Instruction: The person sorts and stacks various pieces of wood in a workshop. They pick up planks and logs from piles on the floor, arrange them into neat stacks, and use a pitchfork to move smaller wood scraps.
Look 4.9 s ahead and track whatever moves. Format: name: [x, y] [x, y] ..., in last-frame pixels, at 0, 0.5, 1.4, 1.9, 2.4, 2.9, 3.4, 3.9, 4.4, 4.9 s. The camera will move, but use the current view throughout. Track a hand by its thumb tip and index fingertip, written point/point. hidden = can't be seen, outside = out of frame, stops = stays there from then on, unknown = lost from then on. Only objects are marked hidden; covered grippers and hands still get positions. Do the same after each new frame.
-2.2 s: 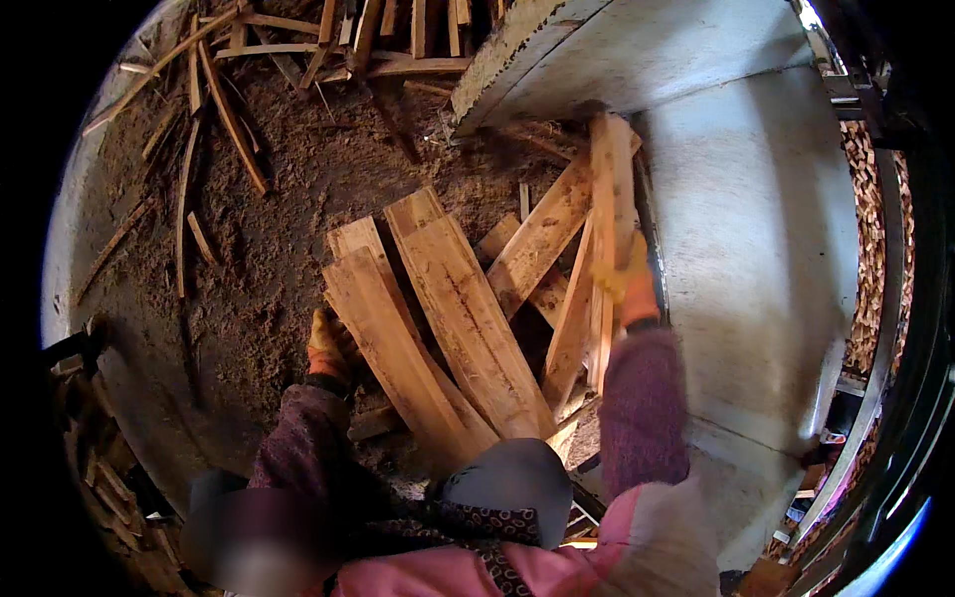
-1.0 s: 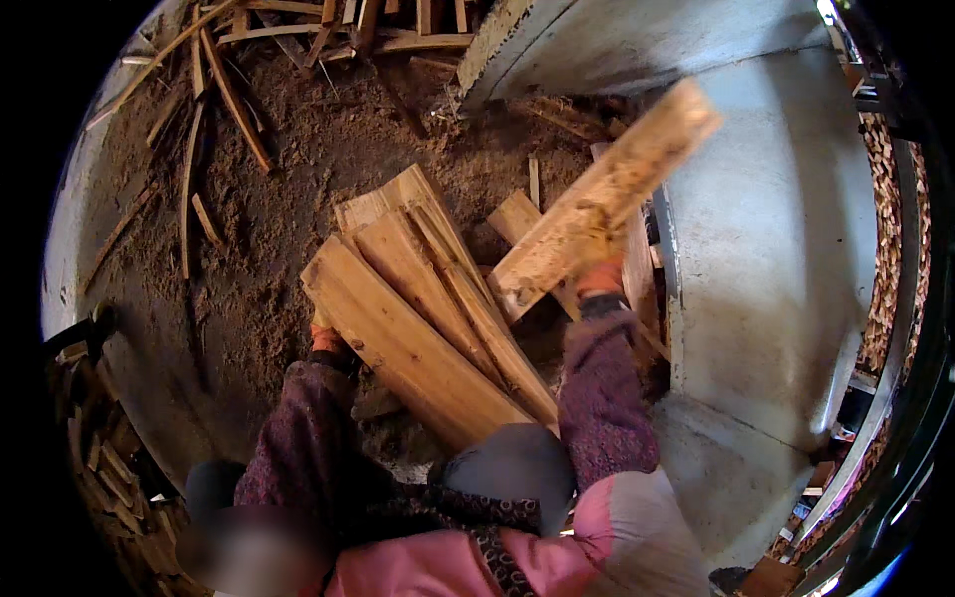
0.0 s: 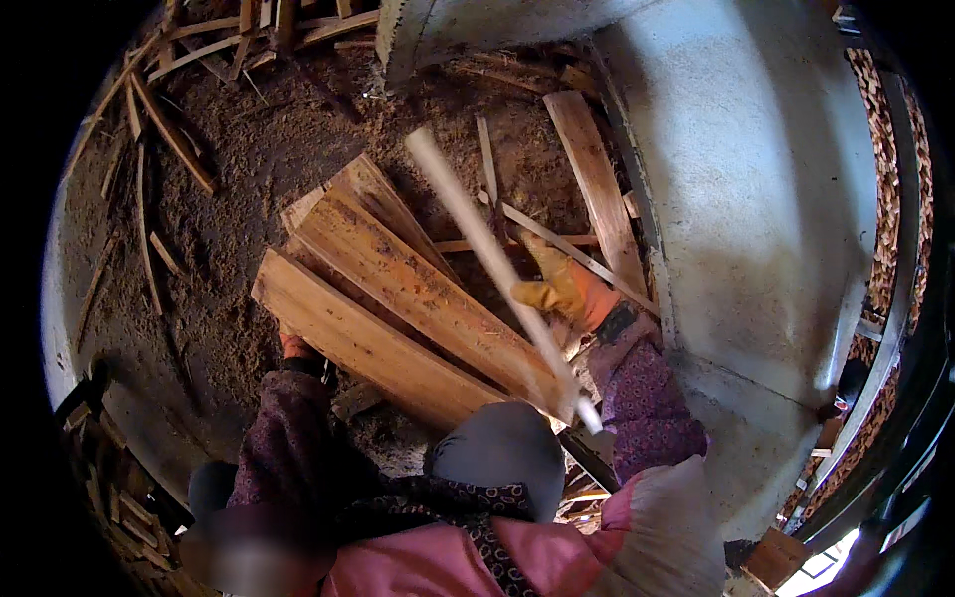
bundle of wooden planks: [406, 306] [405, 313] [410, 296] [420, 296] [416, 303] [412, 302] [428, 296] [403, 298] [411, 299] [421, 299]
smooth orange-brown plank: [370, 340] [367, 347] [382, 327] [377, 324] [367, 337] [370, 340] [384, 328] [369, 338] [378, 329] [401, 311]
wide dark-speckled plank: [425, 296] [404, 291] [412, 273] [424, 277] [412, 284] [410, 287] [426, 285] [396, 284] [406, 286] [426, 280]
thick pale-edged plank: [504, 281] [466, 295] [465, 280] [503, 306] [486, 301] [488, 301] [497, 301] [456, 296] [463, 291] hidden
reddish narrow plank: [601, 197] [586, 183] [450, 252] [484, 252] [490, 237] [484, 233] hidden hidden hidden hidden
thin pale wood strip: [575, 257] [575, 257] [382, 366] hidden hidden hidden hidden hidden hidden hidden
narrow brown plank: hidden hidden hidden hidden hidden [602, 329] [506, 223] [446, 235] [470, 250] hidden
left hand: [285, 301]/[304, 288] [285, 308]/[301, 296] [296, 292]/[316, 278] [302, 291]/[320, 279] [288, 300]/[307, 290] [286, 301]/[304, 290] [301, 293]/[322, 279] [296, 299]/[315, 283] [326, 339]/[339, 320] [348, 337]/[356, 304]
right hand: [511, 297]/[522, 228] [589, 244]/[630, 218] [535, 380]/[537, 356] [623, 246]/[621, 237] [555, 338]/[568, 343] [582, 334]/[608, 323] [528, 194]/[518, 174] [492, 267]/[487, 258] [488, 253]/[485, 243] [486, 261]/[485, 248]

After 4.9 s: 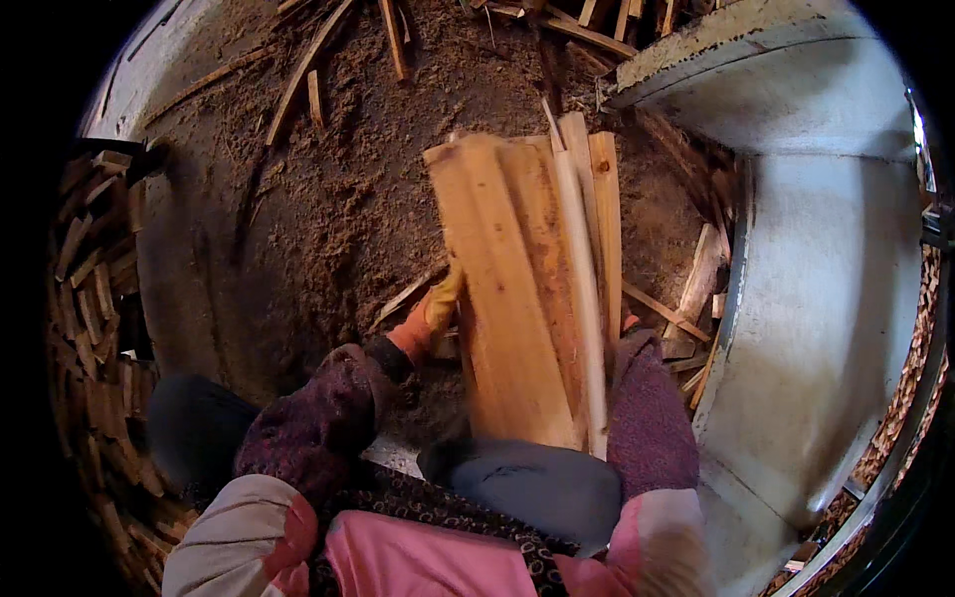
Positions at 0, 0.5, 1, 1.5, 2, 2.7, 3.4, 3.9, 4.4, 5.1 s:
bundle of wooden planks: [525, 291] [506, 286] [340, 251] hidden hidden hidden hidden hidden hidden hidden
smooth orange-brown plank: [500, 291] [471, 294] [202, 300] hidden hidden hidden hidden hidden hidden hidden
wide dark-speckled plank: [545, 276] [524, 261] [373, 215] hidden hidden hidden hidden hidden hidden hidden
left hand: [451, 282]/[466, 260] [432, 284]/[456, 277] [96, 414]/[163, 345] unknown
right hand: [592, 291]/[591, 282] [584, 285]/[583, 276] [582, 235]/[549, 222] unknown

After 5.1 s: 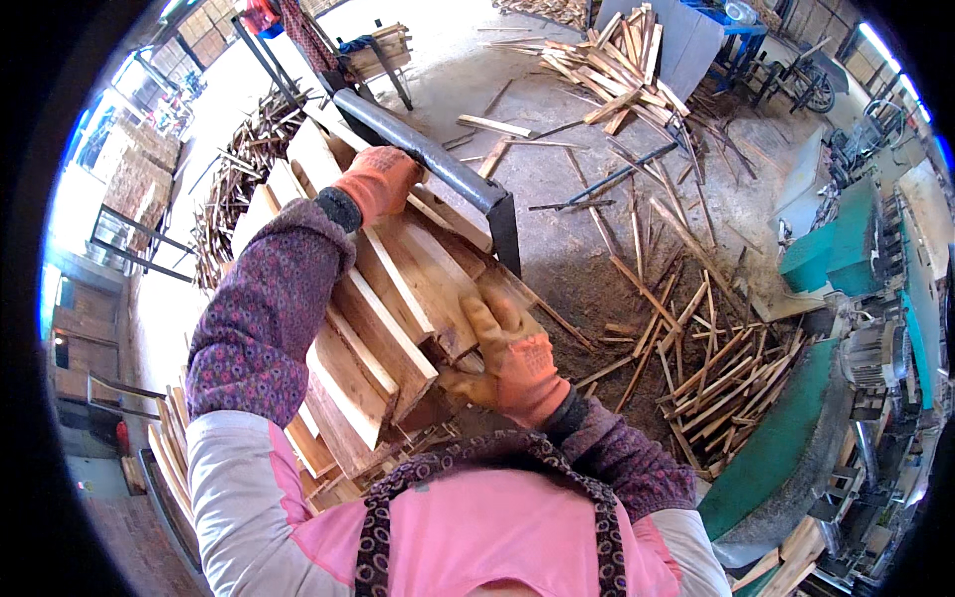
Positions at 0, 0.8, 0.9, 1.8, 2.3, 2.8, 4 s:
bundle of wooden planks: [388, 291] [356, 299] stops
pale wooden board: [433, 284] [409, 291] [416, 298] [243, 119] [300, 85] [225, 144] [383, 72]
left hand: [398, 190]/[401, 181] [369, 219]/[373, 168] [362, 224]/[366, 170] [277, 108]/[210, 80] [307, 53]/[244, 27] [227, 132]/[195, 117] [299, 152]/[275, 58]
right hand: [448, 376]/[460, 300] [456, 390]/[480, 349] [469, 397]/[494, 355] [459, 314]/[476, 277] [396, 355]/[419, 294] [423, 334]/[442, 278] [470, 339]/[478, 295]

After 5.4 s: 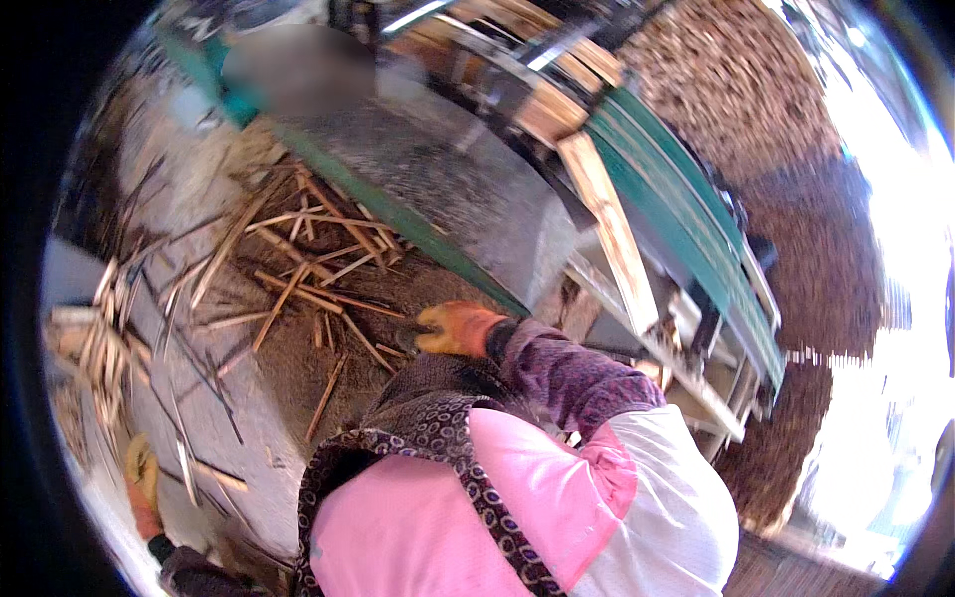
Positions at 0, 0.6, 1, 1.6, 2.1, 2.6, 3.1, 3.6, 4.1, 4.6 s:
light tan plank: [609, 231] [602, 200] [657, 211] outside outside hidden hidden hidden hidden hidden
left hand: [153, 461]/[141, 439] [327, 401]/[314, 381] [364, 402]/[345, 381] outside/[271, 592] outside unknown
right hand: [424, 344]/[427, 317] [602, 272]/[637, 241] [641, 285]/[660, 254] [436, 484]/[340, 446] [304, 504]/[252, 483] [247, 419]/[224, 384] [157, 328]/[161, 304] [106, 358]/[106, 339] [99, 383]/[101, 367] [132, 369]/[144, 360]

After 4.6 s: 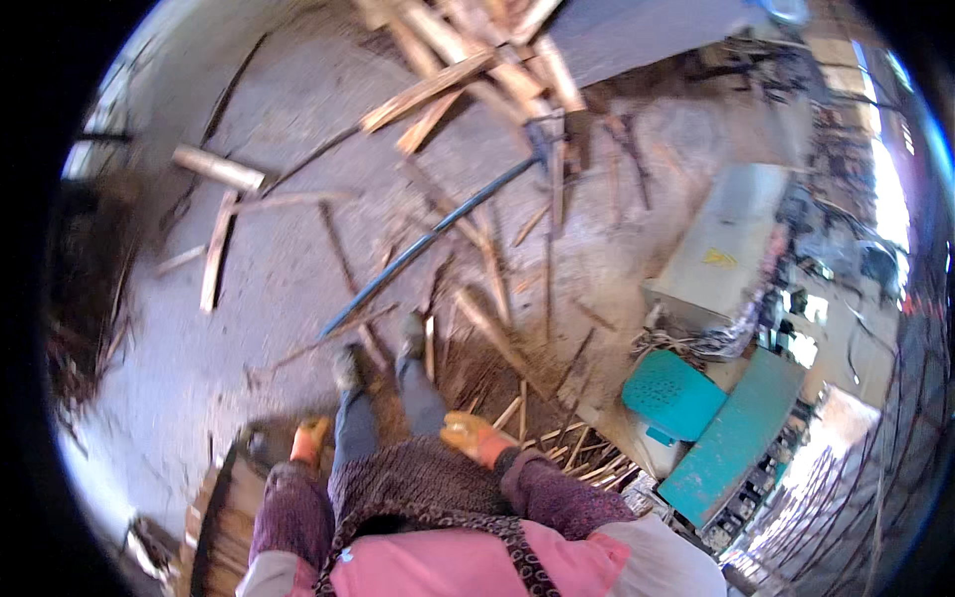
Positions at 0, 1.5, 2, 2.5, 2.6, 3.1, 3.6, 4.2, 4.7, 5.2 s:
left hand: [324, 424]/[327, 431] [670, 96]/[665, 109] [731, 112]/[723, 114] [778, 81]/[773, 80] [785, 84]/[780, 84] [792, 96]/[788, 94] [828, 136]/[826, 136] [825, 159]/[822, 159] [842, 224]/[839, 225] [838, 254]/[833, 253]
right hand: [437, 434]/[440, 419] [725, 292]/[719, 293] [790, 172]/[786, 173] [795, 162]/[790, 164] [797, 155]/[793, 156] [831, 138]/[830, 141] [844, 172]/[841, 175] [850, 196]/[848, 201] [852, 237]/[849, 242] [840, 256]/[836, 263]

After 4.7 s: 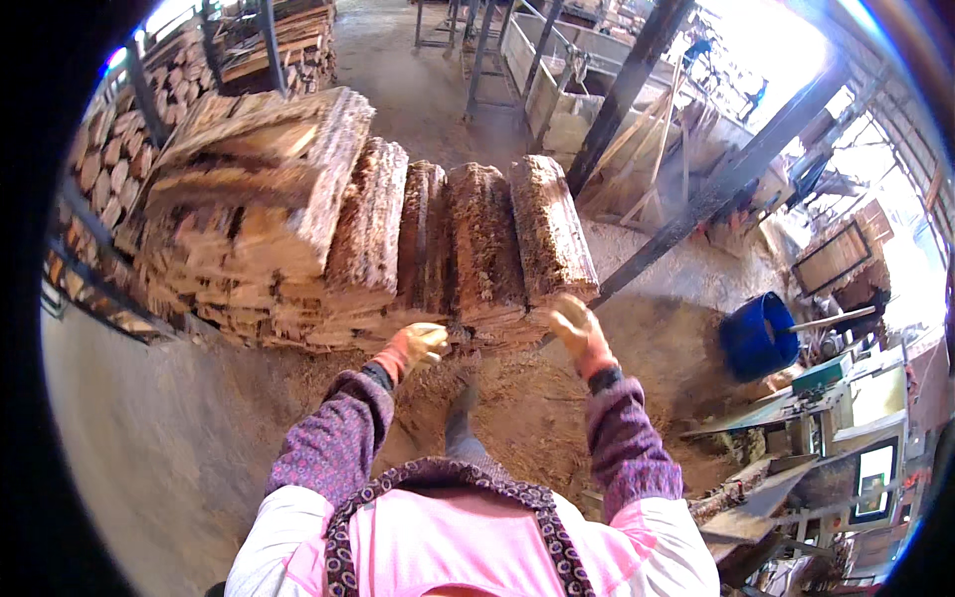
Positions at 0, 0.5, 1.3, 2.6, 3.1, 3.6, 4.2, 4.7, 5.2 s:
rough bark-covered log slab: [552, 231] [540, 211] [456, 343] [719, 553] stops
wide flat-faced log slab: hidden hidden [561, 241] [561, 241] [550, 238] [541, 227] [572, 361] [686, 505] [762, 584]
left hand: [441, 331]/[443, 330] [541, 254]/[535, 268] [410, 408]/[417, 414] [539, 479]/[539, 460] [495, 340]/[494, 338] [461, 302]/[458, 308] [509, 330]/[523, 335] [639, 489]/[646, 496] [676, 578]/[692, 558]
right hand: [554, 315]/[560, 297] [566, 254]/[589, 256] [476, 332]/[483, 330] [656, 533]/[685, 529] [575, 308]/[564, 308] [559, 286]/[555, 289] [580, 471]/[587, 463] outside/[665, 569] outside/[743, 592]

